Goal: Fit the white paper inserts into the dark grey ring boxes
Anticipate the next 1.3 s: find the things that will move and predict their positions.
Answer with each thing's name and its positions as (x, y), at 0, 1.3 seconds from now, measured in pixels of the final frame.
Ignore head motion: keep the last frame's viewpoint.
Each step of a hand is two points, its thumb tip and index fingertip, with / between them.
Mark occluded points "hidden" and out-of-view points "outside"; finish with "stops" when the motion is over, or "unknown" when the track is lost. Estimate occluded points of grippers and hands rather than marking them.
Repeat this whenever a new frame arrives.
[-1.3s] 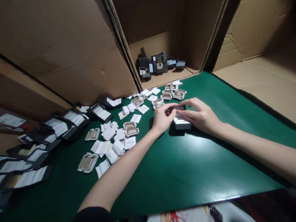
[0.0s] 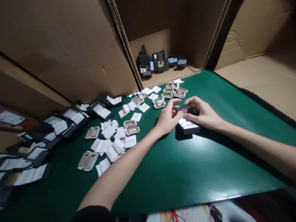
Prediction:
dark grey ring box with white lining: (187, 121) (124, 86)
left hand: (181, 114)/(182, 103) (116, 80)/(115, 69)
right hand: (182, 115)/(186, 106) (185, 109)/(183, 110)

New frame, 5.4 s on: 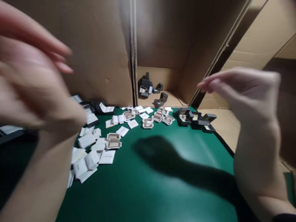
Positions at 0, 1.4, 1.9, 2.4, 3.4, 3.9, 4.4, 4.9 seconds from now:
dark grey hinged ring box: (185, 117) (185, 117) (185, 117) (185, 117) (179, 130) (170, 131) stops
white folded paper tray insert: (148, 123) (148, 123) (148, 123) (148, 123) (153, 127) (156, 129) stops

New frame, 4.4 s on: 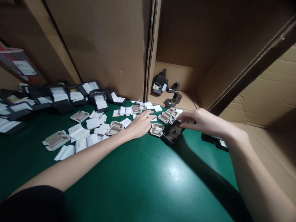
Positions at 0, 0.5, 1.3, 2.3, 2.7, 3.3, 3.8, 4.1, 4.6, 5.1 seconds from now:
dark grey hinged ring box: (173, 134) (173, 133) (171, 130) (171, 130) (171, 130) (171, 127) (169, 128) stops
small white paper strip insert: (158, 109) (159, 113) (162, 121) (169, 134) (174, 128) (174, 129) (172, 130) stops
left hand: (150, 122)/(156, 118) (155, 111)/(161, 107) (159, 122)/(159, 115) (163, 132)/(164, 129) (161, 137)/(168, 133) (162, 141)/(169, 137) (163, 142)/(170, 138) (161, 141)/(168, 138) stops
right hand: (182, 125)/(178, 123) (183, 127)/(176, 123) (180, 124)/(172, 122) (173, 138)/(176, 135) (177, 133)/(179, 133) (180, 133)/(177, 133) (177, 135)/(171, 131) (177, 135)/(170, 131) (176, 133)/(170, 130) (174, 135)/(168, 130)

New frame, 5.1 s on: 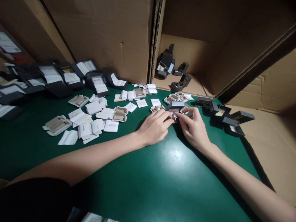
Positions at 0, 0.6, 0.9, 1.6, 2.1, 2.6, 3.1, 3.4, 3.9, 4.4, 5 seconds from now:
white paper lid card insert: (155, 102) (155, 102) (155, 102) (155, 102) (155, 102) (155, 102) (155, 102) (155, 102) (156, 103) (154, 106) (158, 113)
left hand: (165, 125)/(173, 123) (166, 126)/(171, 124) (166, 126)/(172, 123) (167, 127)/(171, 123) (167, 127)/(172, 123) (168, 128)/(171, 123) (168, 126)/(174, 122) (168, 114)/(162, 120) (149, 106)/(156, 102) (151, 107)/(152, 108) (163, 113)/(162, 103)
right hand: (181, 120)/(175, 114) (176, 122)/(173, 118) (176, 122)/(172, 117) (176, 123)/(173, 120) (175, 123)/(173, 118) (175, 124)/(173, 121) stops

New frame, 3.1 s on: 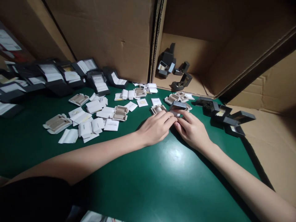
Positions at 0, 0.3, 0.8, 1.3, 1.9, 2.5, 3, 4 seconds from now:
dark grey hinged ring box: (178, 110) (177, 112) (176, 112) (177, 112) (177, 113) (171, 123) (172, 121) (172, 118)
white paper lid card insert: (156, 102) (156, 102) (157, 102) (154, 105) (159, 112) (170, 120) (170, 117) (177, 112)
left hand: (169, 125)/(174, 122) (168, 113)/(162, 119) (149, 106)/(156, 101) (151, 107)/(152, 107) (163, 112)/(163, 102) (168, 119)/(172, 120) (165, 118)/(174, 112) (164, 113)/(172, 104)
right hand: (176, 124)/(174, 121) (176, 124)/(173, 121) (176, 124)/(173, 121) (176, 124)/(173, 121) (176, 124)/(173, 121) (176, 129)/(172, 127) (175, 130)/(170, 126) (182, 123)/(177, 121)

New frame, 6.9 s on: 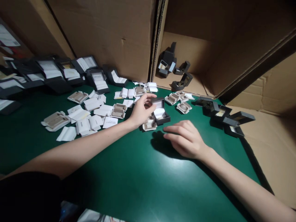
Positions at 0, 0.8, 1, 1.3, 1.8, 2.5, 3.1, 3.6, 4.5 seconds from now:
dark grey hinged ring box: (160, 112) (154, 105) (154, 106) (154, 107) (155, 109) (161, 114) (167, 117) (167, 118) (168, 120)
white folded paper tray insert: (149, 125) (172, 125) (179, 120) (179, 120) (176, 118) (176, 118) (170, 123) (168, 125) (165, 128)
small white paper strip insert: (160, 113) (155, 107) (155, 107) (155, 108) (155, 110) (160, 114) hidden hidden hidden
white paper lid card insert: (158, 104) (152, 99) (153, 100) (154, 102) (155, 104) (161, 110) hidden hidden hidden
left hand: (155, 105)/(156, 98) (149, 100)/(148, 93) (150, 101)/(150, 94) (150, 102)/(152, 95) (152, 104)/(154, 97) (158, 108)/(161, 102) (161, 113)/(166, 108) (161, 113)/(166, 110) (163, 115)/(170, 110)
right hand: (172, 139)/(164, 137) (173, 132)/(176, 127) (179, 118)/(179, 115) (182, 118)/(181, 113) (178, 122)/(177, 119) (177, 124)/(178, 120) (171, 129)/(168, 125) (169, 131)/(165, 127) (173, 131)/(164, 127)

